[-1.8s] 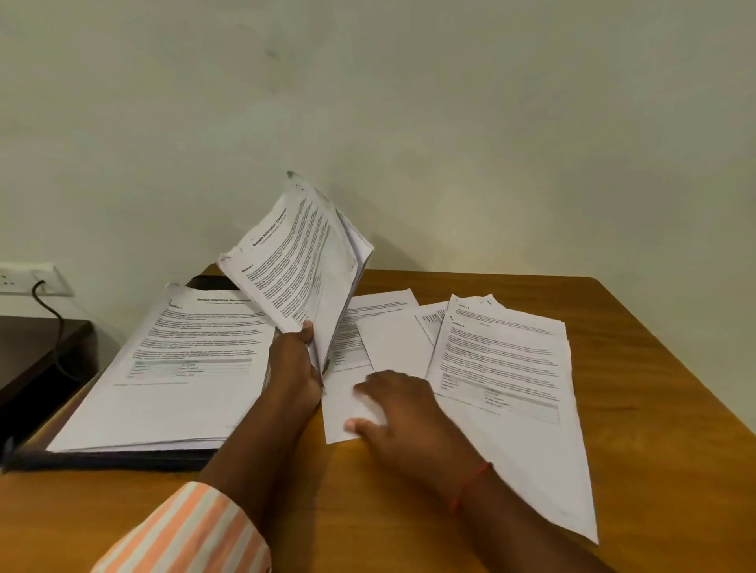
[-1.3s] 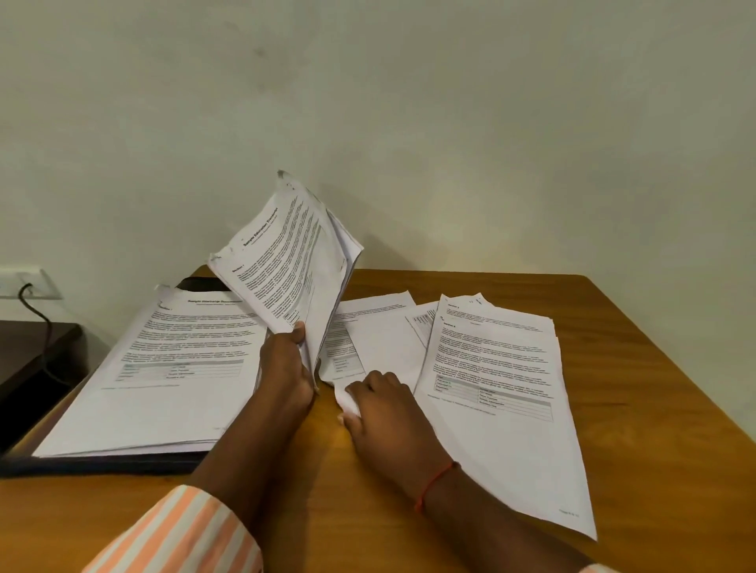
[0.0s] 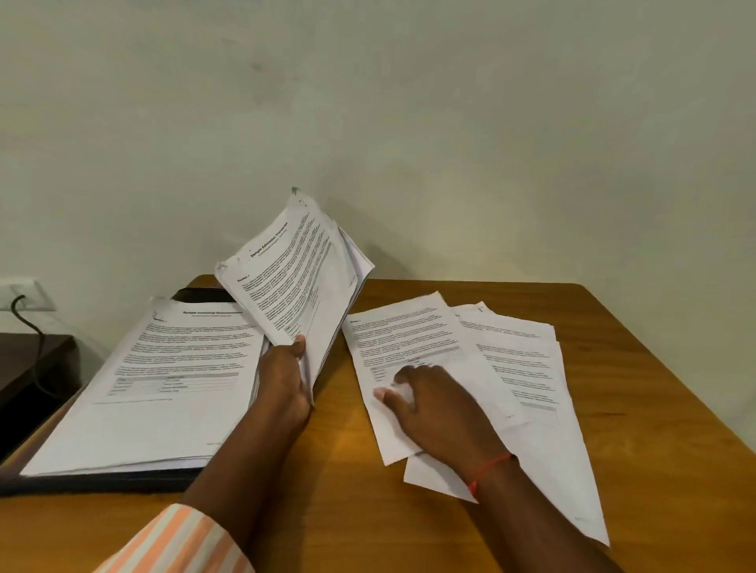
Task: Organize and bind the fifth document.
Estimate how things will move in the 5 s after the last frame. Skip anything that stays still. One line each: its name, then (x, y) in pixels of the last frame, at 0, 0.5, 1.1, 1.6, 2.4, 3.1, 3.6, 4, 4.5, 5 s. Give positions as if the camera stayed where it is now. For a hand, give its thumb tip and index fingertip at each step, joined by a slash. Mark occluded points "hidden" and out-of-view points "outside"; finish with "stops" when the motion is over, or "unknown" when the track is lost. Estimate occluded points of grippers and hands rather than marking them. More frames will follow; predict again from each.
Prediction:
stack of printed transcript pages: (299, 281) (308, 286) (390, 328) (396, 323) (408, 327) (411, 324) (394, 359) (357, 312) (337, 311) (344, 316)
loose printed sheet: (425, 369) (418, 372) (405, 414) (379, 364) (332, 275) (324, 269) (338, 321) (392, 401) stops
loose printed sheet: (526, 419) (526, 419) (526, 419) (526, 419) (526, 419) (526, 419) (526, 419) (504, 398) (499, 406) (485, 431)
loose printed sheet: (514, 327) (514, 327) (514, 327) (514, 327) (514, 327) (514, 327) (514, 327) (514, 327) (514, 327) (482, 323)
left hand: (300, 334)/(295, 325) (308, 337)/(303, 332) (336, 343)/(330, 331) (331, 327)/(347, 328) (325, 322)/(336, 322) (335, 328)/(331, 322) (359, 351)/(349, 345) (316, 327)/(310, 323) (301, 325)/(288, 322) (309, 329)/(296, 323)
right hand: (377, 388)/(395, 373) (450, 381)/(490, 375) (447, 341)/(440, 334) (453, 334)/(453, 331) (455, 344)/(457, 326) (459, 343)/(462, 322) (438, 345)/(436, 337) (458, 374)/(489, 367) (456, 378)/(488, 370) (477, 372)/(535, 358)

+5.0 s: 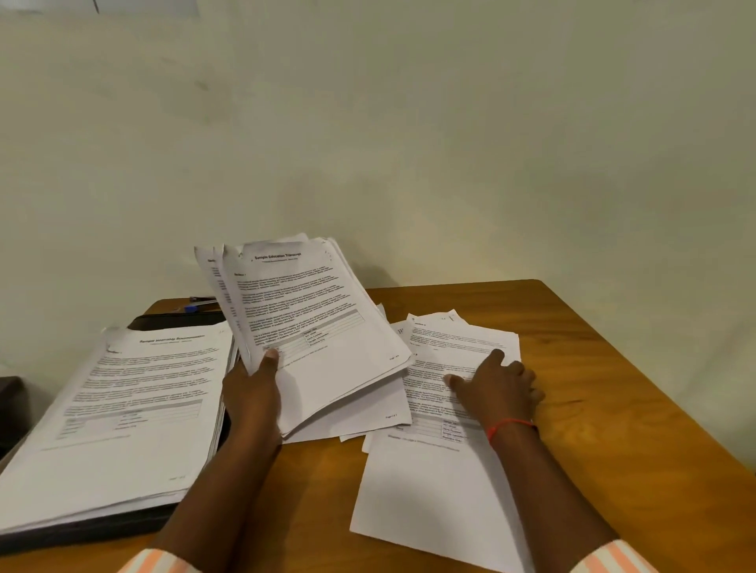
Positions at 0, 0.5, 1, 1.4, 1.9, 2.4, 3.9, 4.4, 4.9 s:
stack of printed transcript pages: (310, 331) (329, 339) (326, 339) (335, 334) (377, 358) (348, 339) (304, 288) (290, 294) (357, 337)
loose printed sheet: (399, 331) (426, 346) (414, 325) (428, 331) (469, 310) (540, 274) (376, 317) (499, 314) (444, 361)
loose printed sheet: (446, 435) (413, 470) (420, 462) stops
loose printed sheet: (437, 328) (316, 487) (333, 482) stops
left hand: (274, 348)/(260, 343) (297, 359)/(288, 355) (294, 356)/(284, 351) (301, 351)/(294, 348) (332, 366)/(335, 363) (311, 359)/(311, 356) (298, 351)/(292, 348) (264, 333)/(268, 325) (306, 342)/(310, 337)
right hand: (445, 375)/(500, 355) (431, 371)/(451, 360) (445, 364)/(442, 373) (455, 349)/(462, 351) (526, 326)/(530, 319) (570, 320)/(594, 313) (444, 326)/(440, 315) (534, 349)/(563, 339) (444, 338)/(450, 317)

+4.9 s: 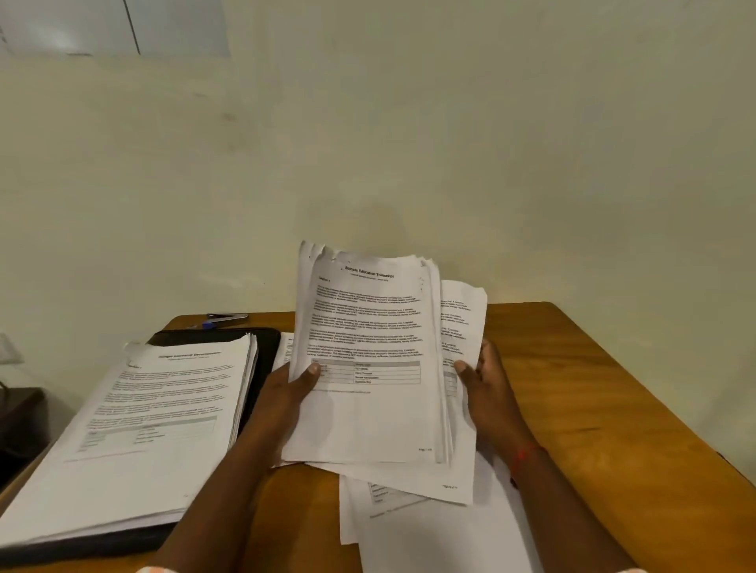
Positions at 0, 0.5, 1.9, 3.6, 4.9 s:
stack of printed transcript pages: (369, 358) (376, 351) (390, 326) (368, 370) (384, 317)
loose printed sheet: (283, 352) (283, 352) (283, 352) (338, 458) (301, 337)
loose printed sheet: (455, 384) (445, 367) hidden hidden hidden
left hand: (318, 362)/(322, 357) (323, 364)/(315, 342) (353, 368)/(346, 360) (302, 373)/(323, 374) (311, 349)/(311, 346)
right hand: (455, 361)/(461, 340) (443, 354)/(437, 343) (429, 373)/(434, 364) (410, 405)/(410, 390) (417, 365)/(434, 353)

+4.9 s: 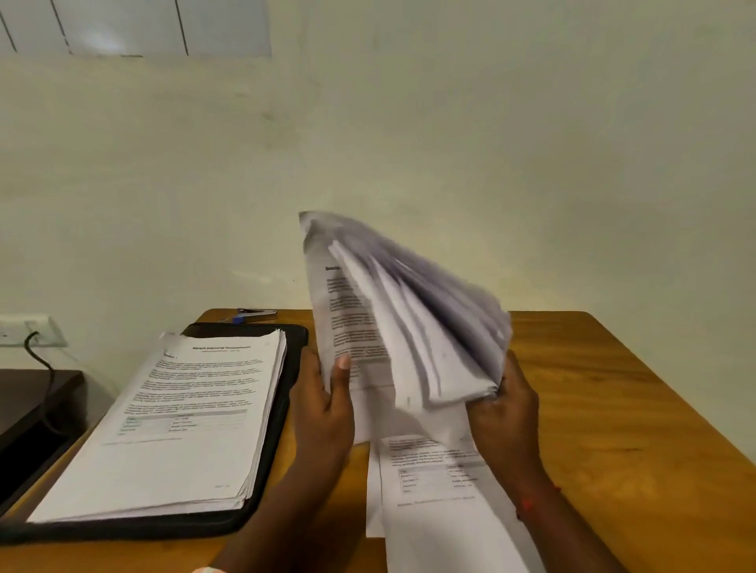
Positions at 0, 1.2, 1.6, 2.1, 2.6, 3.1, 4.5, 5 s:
stack of printed transcript pages: (419, 319) (292, 310) (300, 319) (350, 326) (422, 381) (422, 317) (350, 323) (386, 348)
loose printed sheet: (449, 479) (457, 479) (464, 471) (489, 414) (434, 501) hidden hidden hidden
loose printed sheet: (374, 490) (374, 490) (374, 490) (374, 490) (374, 490) (374, 490) (440, 412) (476, 371)
left hand: (346, 348)/(346, 346) (299, 358)/(292, 353) (299, 362)/(302, 366) (340, 367)/(336, 355) (371, 374)/(365, 363) (359, 358)/(348, 339) (331, 362)/(333, 354) (348, 372)/(345, 351)
right hand: (452, 370)/(470, 359) (460, 440)/(511, 422) (482, 428)/(498, 422) (537, 361)/(532, 366) (481, 365)/(473, 366) (469, 368)/(478, 343) (464, 415)/(509, 408) (482, 377)/(485, 366)

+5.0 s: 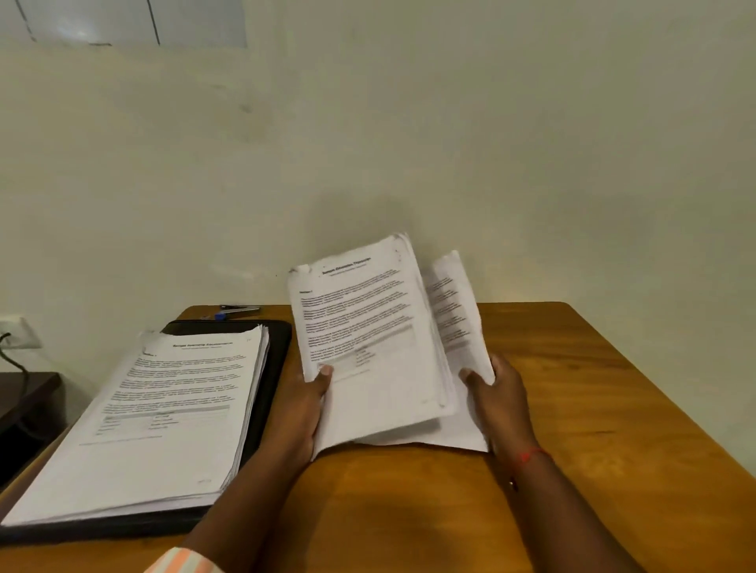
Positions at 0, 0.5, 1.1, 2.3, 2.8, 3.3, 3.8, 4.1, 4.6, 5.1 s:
stack of printed transcript pages: (369, 340) (399, 356) (396, 333) (390, 330) (385, 348) (422, 373) (422, 391) (414, 394) (413, 375) (396, 365)
left hand: (331, 365)/(328, 345) (340, 362)/(345, 349) (337, 352)/(326, 333) (340, 377)/(333, 360) (342, 426)/(329, 397) (354, 442)/(344, 405) (356, 335)/(337, 321) (349, 337)/(327, 333) (362, 378)/(349, 373) (359, 433)/(339, 413)
right hand: (463, 367)/(465, 356) (451, 357)/(436, 355) (453, 353)/(469, 337) (427, 396)/(429, 374) (435, 445)/(436, 409) (460, 389)/(467, 364) (463, 374)/(472, 346) (463, 371)/(469, 345) (448, 389)/(464, 360) (430, 427)/(442, 394)

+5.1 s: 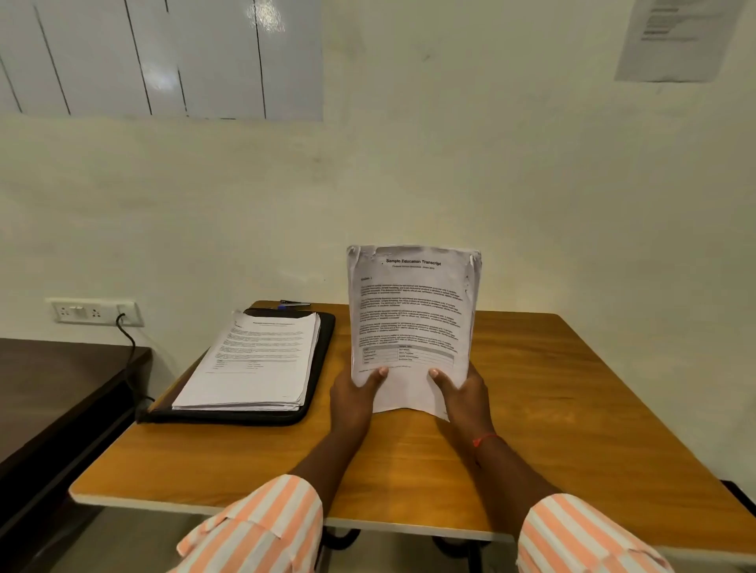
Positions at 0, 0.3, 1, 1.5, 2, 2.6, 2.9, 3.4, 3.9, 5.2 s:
stack of printed transcript pages: (412, 331) (405, 331) (387, 344) (395, 337) (397, 340) (396, 335) (395, 334) (395, 333) (396, 336) (394, 340)
left hand: (386, 368)/(373, 361) (383, 369)/(370, 361) (331, 261)/(340, 270) (340, 254)/(349, 264) (352, 294)/(352, 293) (361, 371)/(352, 358) (364, 374)/(353, 356) (364, 377)/(351, 356) (351, 323)/(345, 314) (356, 338)/(352, 332)
right hand: (432, 372)/(442, 354) (428, 375)/(437, 356) (413, 390)/(414, 368) (457, 265)/(447, 278) (439, 297)/(436, 293) (433, 381)/(433, 363) (431, 382)/(434, 364) (430, 383)/(435, 365) (431, 381)/(435, 361) (432, 341)/(432, 333)

